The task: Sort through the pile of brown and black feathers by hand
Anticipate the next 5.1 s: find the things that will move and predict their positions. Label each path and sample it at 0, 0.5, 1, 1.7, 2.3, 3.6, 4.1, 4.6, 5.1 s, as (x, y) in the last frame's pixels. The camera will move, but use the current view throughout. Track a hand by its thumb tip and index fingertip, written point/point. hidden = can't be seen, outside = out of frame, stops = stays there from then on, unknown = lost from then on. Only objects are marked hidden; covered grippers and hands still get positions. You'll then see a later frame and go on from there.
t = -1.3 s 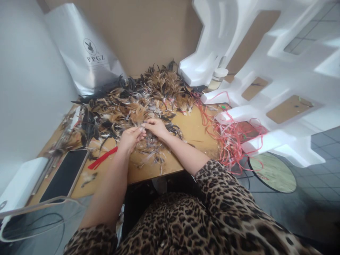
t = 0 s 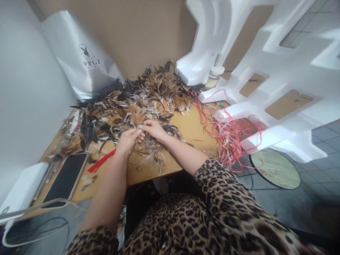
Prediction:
bunch of brown feathers: (137, 118) (133, 117) (118, 118) (117, 117) (131, 116) (140, 124) (138, 116) (148, 128) (144, 123)
left hand: (143, 131)/(143, 134) (139, 128)/(141, 128) (129, 124)/(129, 124) (125, 122)/(125, 123) (140, 130)/(140, 129) (150, 139)/(148, 142) (139, 128)/(140, 128) (149, 138)/(149, 140) (141, 135)/(142, 134)
right hand: (138, 126)/(144, 129) (143, 121)/(143, 124) (140, 130)/(139, 131) (138, 128)/(140, 129) (143, 129)/(144, 131) (143, 131)/(143, 133) (142, 128)/(142, 129) (145, 130)/(146, 131) (140, 133)/(142, 136)

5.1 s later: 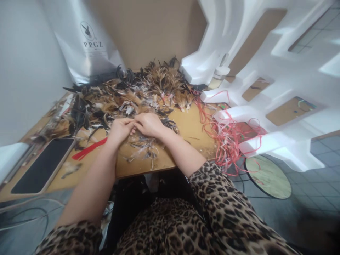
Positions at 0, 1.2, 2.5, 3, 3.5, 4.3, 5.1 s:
bunch of brown feathers: (141, 113) (143, 121) (140, 102) (139, 102) (138, 103) (139, 102) (135, 108)
left hand: (136, 126)/(138, 125) (144, 134)/(142, 136) (139, 123)/(141, 121) (134, 116)/(135, 115) (130, 113)/(132, 117) (133, 115)/(133, 114) (136, 117)/(137, 117)
right hand: (135, 123)/(137, 126) (140, 123)/(142, 125) (137, 109)/(145, 116) (137, 110)/(145, 116) (135, 114)/(145, 118) (136, 110)/(147, 115) (133, 118)/(146, 120)

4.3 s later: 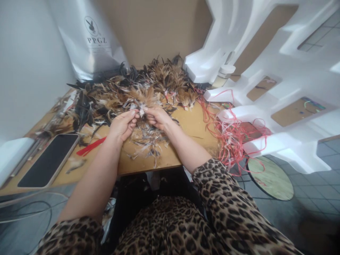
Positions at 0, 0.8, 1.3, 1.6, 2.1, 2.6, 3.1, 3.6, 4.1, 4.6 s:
bunch of brown feathers: (143, 100) (140, 105) (143, 113) (146, 115) (145, 115) (145, 114) stops
left hand: (137, 112)/(137, 112) (140, 115)/(142, 115) (144, 120)/(140, 118) (144, 120)/(142, 120) (145, 123)/(143, 120) (146, 123)/(143, 122) (145, 123)/(143, 121) (141, 122)/(139, 121) stops
right hand: (141, 107)/(151, 113) (138, 116)/(150, 118) (148, 122)/(150, 126) (145, 119)/(146, 121) (143, 119)/(144, 121) (145, 119)/(139, 119) (144, 117)/(143, 121) stops

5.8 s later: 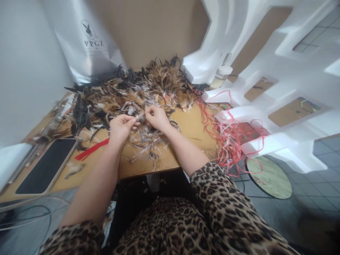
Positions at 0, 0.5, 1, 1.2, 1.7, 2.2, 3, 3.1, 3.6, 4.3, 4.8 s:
bunch of brown feathers: (143, 111) (141, 112) (136, 106) (139, 107) (139, 107) (137, 104) (136, 105) (136, 105) (180, 90) (186, 97) (183, 99)
left hand: (137, 119)/(135, 119) (139, 120)/(137, 121) (139, 120)/(136, 120) (141, 120)/(138, 119) (140, 122)/(139, 120) (139, 122)/(139, 123) (141, 122)/(139, 123) (141, 123)/(139, 124) (140, 120)/(141, 120) (137, 118)/(138, 119) (121, 112)/(123, 114)
right hand: (147, 114)/(147, 116) (140, 117)/(139, 118) (138, 116)/(142, 117) (141, 114)/(144, 117) (139, 117)/(143, 119) (138, 116)/(144, 120) (138, 117)/(141, 120) (138, 117)/(141, 120) (182, 98)/(182, 101) (191, 107)/(189, 106) (173, 107)/(172, 107)

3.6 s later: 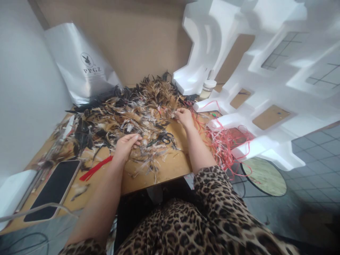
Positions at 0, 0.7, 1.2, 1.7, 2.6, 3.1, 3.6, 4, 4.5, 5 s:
bunch of brown feathers: (172, 106) (178, 110) (177, 114) stops
left hand: (139, 137)/(139, 136) (136, 136)/(137, 136) (122, 131)/(123, 133) (112, 131)/(115, 133) (122, 131)/(125, 136) (130, 139)/(130, 139) (131, 139)/(130, 138) (131, 139)/(131, 138) (112, 132)/(108, 133) (114, 131)/(111, 133)
right hand: (175, 112)/(175, 114) (184, 119)/(183, 118) (168, 122)/(167, 121) (133, 140)/(133, 141) (133, 130)/(131, 130) (131, 132)/(129, 132) (131, 132)/(129, 132) (130, 134)/(127, 134) (124, 149)/(125, 143) (133, 140)/(134, 141)

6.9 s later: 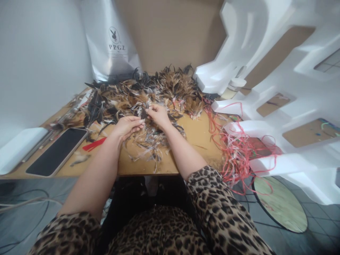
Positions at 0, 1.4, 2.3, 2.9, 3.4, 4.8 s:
left hand: (144, 122)/(143, 121) (140, 118)/(140, 117) (138, 115)/(137, 114) (140, 117)/(138, 116) (142, 119)/(141, 118) (137, 117)/(139, 115)
right hand: (145, 109)/(148, 111) (144, 108)/(146, 113) (141, 110)/(143, 117) (141, 118)/(144, 123) (142, 115)/(143, 117) (142, 113)/(141, 113)

